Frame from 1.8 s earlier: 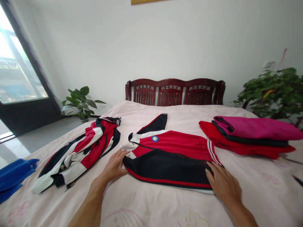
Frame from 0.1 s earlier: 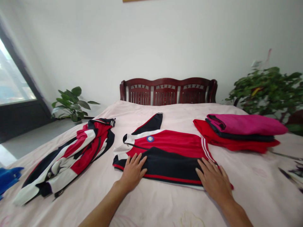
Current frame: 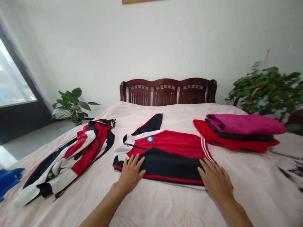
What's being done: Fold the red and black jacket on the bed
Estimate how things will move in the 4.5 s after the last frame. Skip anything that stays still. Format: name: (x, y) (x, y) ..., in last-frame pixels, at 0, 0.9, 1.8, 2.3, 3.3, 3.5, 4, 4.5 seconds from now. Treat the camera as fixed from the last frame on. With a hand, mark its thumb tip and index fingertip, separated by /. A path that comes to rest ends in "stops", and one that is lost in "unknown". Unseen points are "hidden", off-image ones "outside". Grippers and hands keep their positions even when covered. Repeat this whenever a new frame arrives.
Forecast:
left hand: (143, 169)/(145, 157) (137, 166)/(136, 163) (136, 168)/(136, 164) (135, 167)/(135, 161) (134, 167)/(136, 158) (135, 167)/(136, 158) (150, 151)/(151, 148) (148, 151)/(147, 151)
right hand: (201, 168)/(201, 160) (207, 167)/(203, 159) (151, 148)/(152, 146) (155, 147)/(156, 143) (211, 161)/(208, 159) (212, 161)/(209, 160) (186, 165)/(184, 154) (185, 167)/(182, 158)

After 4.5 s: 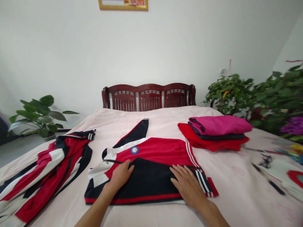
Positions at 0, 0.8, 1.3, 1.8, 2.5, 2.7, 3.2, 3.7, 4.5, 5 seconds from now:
left hand: (133, 165)/(131, 166) (149, 181)/(149, 171) (168, 178)/(172, 180) (162, 180)/(164, 173) (156, 174)/(160, 185) (159, 176)/(164, 183) (183, 216)/(183, 192) (179, 217)/(182, 196) (87, 202)/(97, 183) (90, 189)/(98, 181)
right hand: (172, 179)/(169, 169) (211, 174)/(204, 170) (207, 182)/(198, 173) (204, 173)/(201, 172) (180, 184)/(183, 185) (181, 179)/(182, 183) (199, 170)/(199, 171) (180, 177)/(179, 167) stops

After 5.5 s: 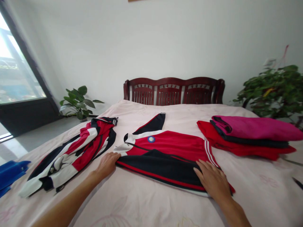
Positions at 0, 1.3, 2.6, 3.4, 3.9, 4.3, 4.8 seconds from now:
left hand: (113, 162)/(120, 160) (132, 155)/(136, 154) (115, 158)/(120, 154) (115, 160)/(121, 153) (116, 161)/(121, 156) (114, 162)/(121, 156) (112, 163)/(119, 155)
right hand: (197, 168)/(196, 161) (198, 167)/(197, 161) (199, 167)/(198, 161) (158, 157)/(158, 152) (159, 148)/(159, 150) (160, 143)/(161, 145) (162, 156)/(163, 148)

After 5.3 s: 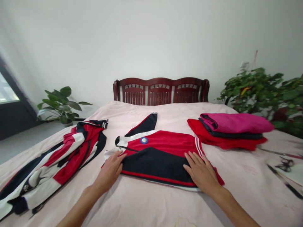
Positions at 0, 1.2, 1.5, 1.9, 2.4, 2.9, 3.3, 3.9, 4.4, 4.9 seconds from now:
left hand: (120, 164)/(127, 155) (137, 138)/(135, 132) (137, 141)/(132, 130) (133, 134)/(131, 126) unknown
right hand: (185, 165)/(185, 155) (179, 136)/(177, 131) (177, 136)/(176, 134) (182, 139)/(178, 140) (183, 150)/(176, 144) (173, 149)/(168, 149) (160, 148)/(156, 149) (151, 128)/(151, 130) (158, 145)/(157, 142) (166, 129)/(167, 130)

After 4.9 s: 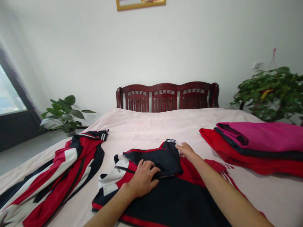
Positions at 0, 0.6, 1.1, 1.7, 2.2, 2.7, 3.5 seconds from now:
red and black jacket with blue badge: (167, 187) (168, 188) (169, 190) (169, 191) (172, 193) (174, 194) (171, 193)
left hand: (157, 180)/(161, 171) (138, 163)/(145, 156) (131, 159)/(134, 158) (151, 179)/(158, 178) (136, 170)/(144, 167) (130, 157)/(131, 156) (159, 180)/(158, 181)
right hand: (176, 144)/(177, 144) (215, 148)/(218, 143) (222, 163)/(222, 156) (220, 163)/(218, 161) (229, 173)/(225, 168) (225, 171)/(222, 165) unknown

